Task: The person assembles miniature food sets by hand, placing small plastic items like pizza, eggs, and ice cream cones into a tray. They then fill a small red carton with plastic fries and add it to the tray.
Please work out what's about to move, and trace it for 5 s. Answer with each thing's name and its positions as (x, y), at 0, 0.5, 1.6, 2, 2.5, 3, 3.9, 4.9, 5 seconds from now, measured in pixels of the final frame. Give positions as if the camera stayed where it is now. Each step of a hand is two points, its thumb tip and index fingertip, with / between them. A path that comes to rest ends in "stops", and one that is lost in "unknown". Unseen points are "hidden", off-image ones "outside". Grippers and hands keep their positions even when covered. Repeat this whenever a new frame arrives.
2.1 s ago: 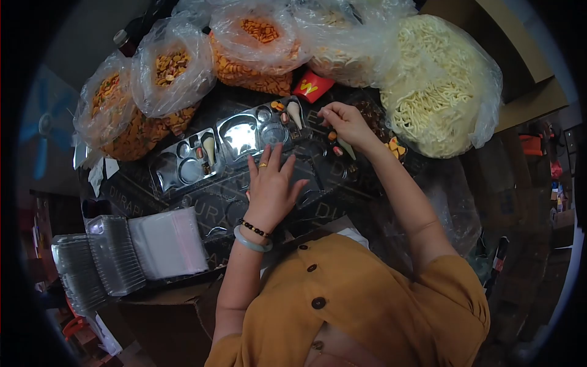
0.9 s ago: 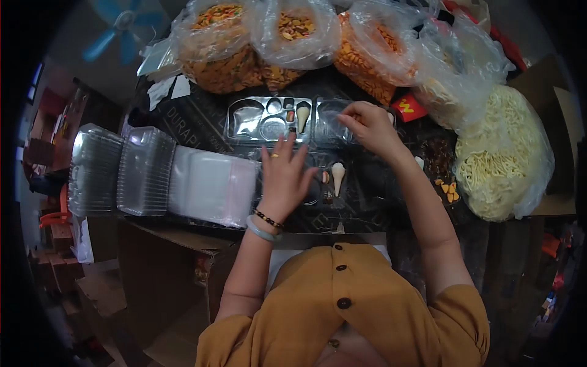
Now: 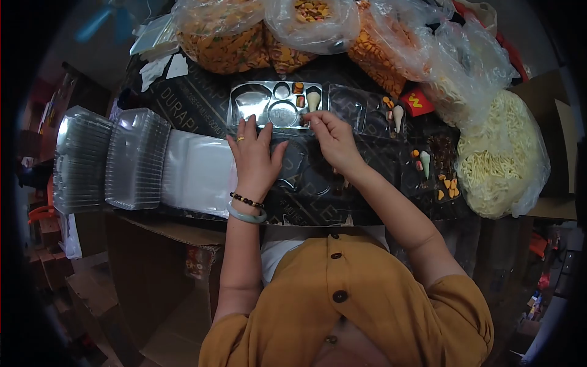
left hand: (282, 145)/(269, 126) (313, 160)/(310, 152) (316, 146)/(311, 131) (277, 129)/(268, 121) (262, 130)/(263, 118) (321, 196)/(308, 147) (223, 164)/(203, 135) (313, 200)/(302, 177) (312, 203)/(298, 181)
right hand: (313, 116)/(304, 115) (338, 136)/(328, 126) (449, 167)/(445, 165) (421, 159)/(423, 156) (408, 148)/(410, 147) (377, 137)/(375, 132) (359, 155)/(363, 130) (376, 77)/(380, 57) (356, 51)/(359, 31)

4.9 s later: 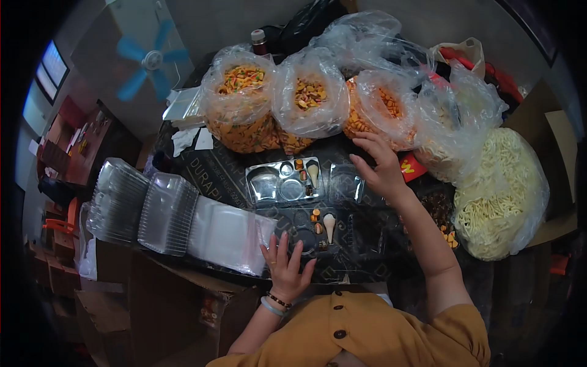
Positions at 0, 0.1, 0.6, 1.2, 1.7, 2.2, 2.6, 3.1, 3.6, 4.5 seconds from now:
bunch of miniature pizza slices: hidden hidden hidden (252, 72) (334, 235) (371, 241) (369, 243) (376, 241) (380, 237) (395, 237)
left hand: (311, 260)/(301, 242) (311, 263)/(298, 246) (309, 263)/(300, 248) (298, 262)/(285, 244) (320, 219)/(331, 214) (362, 225)/(372, 225) (371, 233)/(371, 228) (380, 242)/(381, 228) (382, 237)/(386, 230) (391, 238)/(390, 235)
right hand: (355, 159)/(357, 141) (336, 140)/(337, 123) (233, 94)/(233, 86) (246, 74)/(246, 70) (336, 227)/(336, 219) (381, 229)/(378, 227) (389, 236)/(390, 233) (400, 234)/(402, 231) (404, 236)/(403, 235) (403, 244)/(402, 242)

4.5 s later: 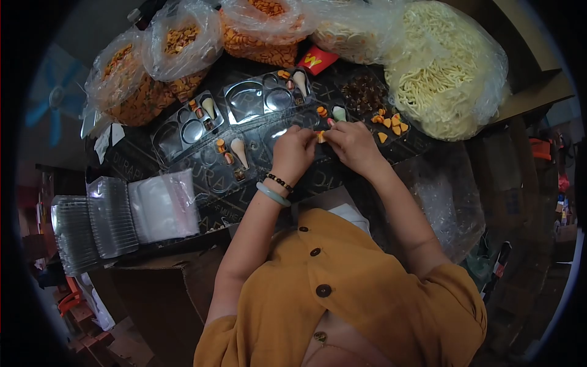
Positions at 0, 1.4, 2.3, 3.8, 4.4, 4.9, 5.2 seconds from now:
bunch of miniature pizza slices: (319, 137) (305, 142) (317, 138) (312, 135) (316, 143) (324, 140) (322, 143)
left hand: (315, 139)/(313, 136) (315, 148)/(306, 118) (311, 143)/(312, 132) (310, 137)/(313, 120) (318, 146)/(310, 118) (313, 146)/(312, 141) (312, 148)/(309, 142)
right hand: (332, 142)/(329, 139) (318, 142)/(316, 138) (323, 141)/(323, 140) (322, 136)/(321, 127) (326, 140)/(324, 133) (336, 142)/(334, 138) (332, 145)/(327, 139)

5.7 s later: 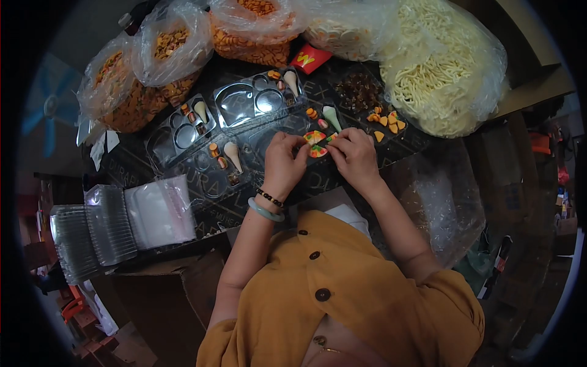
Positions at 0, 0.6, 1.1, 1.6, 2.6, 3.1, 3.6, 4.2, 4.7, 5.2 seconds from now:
bunch of miniature pizza slices: hidden hidden hidden hidden hidden hidden (98, 65) (235, 91) (250, 101) (243, 109)
left hand: (306, 148)/(304, 142) (305, 148)/(304, 142) (306, 144)/(301, 143) (289, 129)/(288, 109) (249, 108)/(248, 98) (108, 71)/(106, 63) (92, 65)/(92, 64) (225, 84)/(231, 78) (243, 95)/(250, 91) (243, 97)/(244, 96)
right hand: (331, 150)/(332, 146) (326, 147)/(328, 142) (324, 144)/(325, 140) (309, 127)/(306, 118) (270, 101)/(268, 95) (291, 109)/(289, 102) (297, 110)/(296, 104) (239, 105)/(236, 91) (255, 113)/(255, 105) (276, 93)/(280, 89)

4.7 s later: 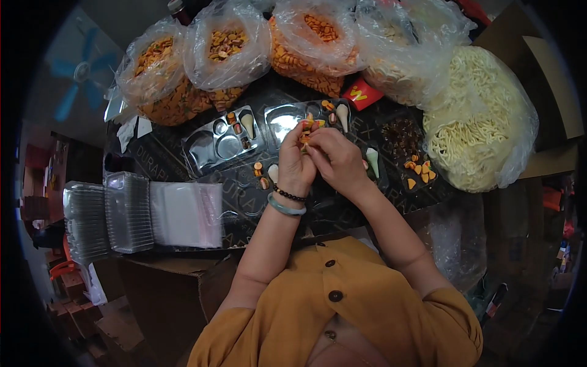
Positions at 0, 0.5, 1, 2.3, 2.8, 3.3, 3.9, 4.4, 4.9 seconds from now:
bunch of miniature pizza slices: (306, 133) (294, 135) (284, 130) (300, 131) (298, 131) (314, 127) (314, 128) (304, 123) (309, 128)
left hand: (299, 123)/(306, 120) (296, 123)/(296, 122) (284, 121)/(284, 119) (298, 132)/(296, 128) (304, 134)/(298, 128) (301, 129)/(298, 126) (308, 130)/(300, 131) (292, 111)/(296, 108) (302, 123)/(301, 121)
right hand: (311, 147)/(313, 140) (328, 126)/(331, 122) (312, 130)/(315, 128) (318, 130)/(320, 126) (311, 131)/(312, 124) (323, 124)/(323, 116) (325, 135)/(324, 132) (304, 128)/(306, 119) (316, 126)/(314, 119)

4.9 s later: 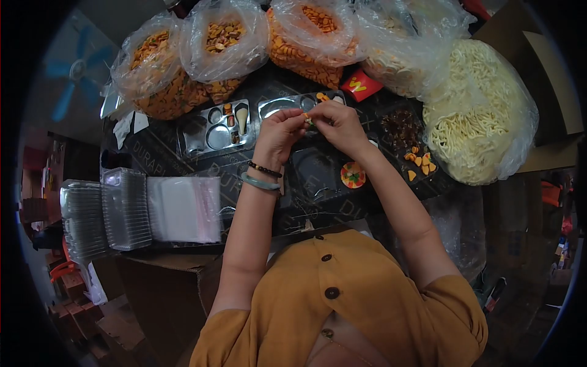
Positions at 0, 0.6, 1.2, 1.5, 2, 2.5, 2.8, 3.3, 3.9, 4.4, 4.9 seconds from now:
miniature pizza slice: hidden hidden hidden hidden hidden hidden hidden (300, 127) (262, 168) (210, 142) (216, 133)
miniature pizza slice: hidden hidden hidden hidden hidden hidden hidden hidden (276, 162) (220, 134) (220, 131)
left hand: (301, 114)/(300, 113) (294, 117)/(293, 109) (302, 125)/(303, 111) (303, 120)/(303, 118) (304, 127)/(304, 125) (309, 127)/(302, 123) (311, 128)/(303, 121) (311, 131)/(305, 115) (269, 176)/(264, 167) (208, 140)/(208, 137) (214, 133)/(209, 132)
right hand: (315, 116)/(313, 110) (317, 127)/(318, 122) (309, 118)/(311, 116) (311, 115)/(311, 115) (322, 132)/(325, 128) (327, 128)/(331, 126) (325, 128)/(328, 122) (328, 135)/(330, 127) (281, 160)/(281, 162) (224, 137)/(225, 131) (224, 130)/(224, 125)

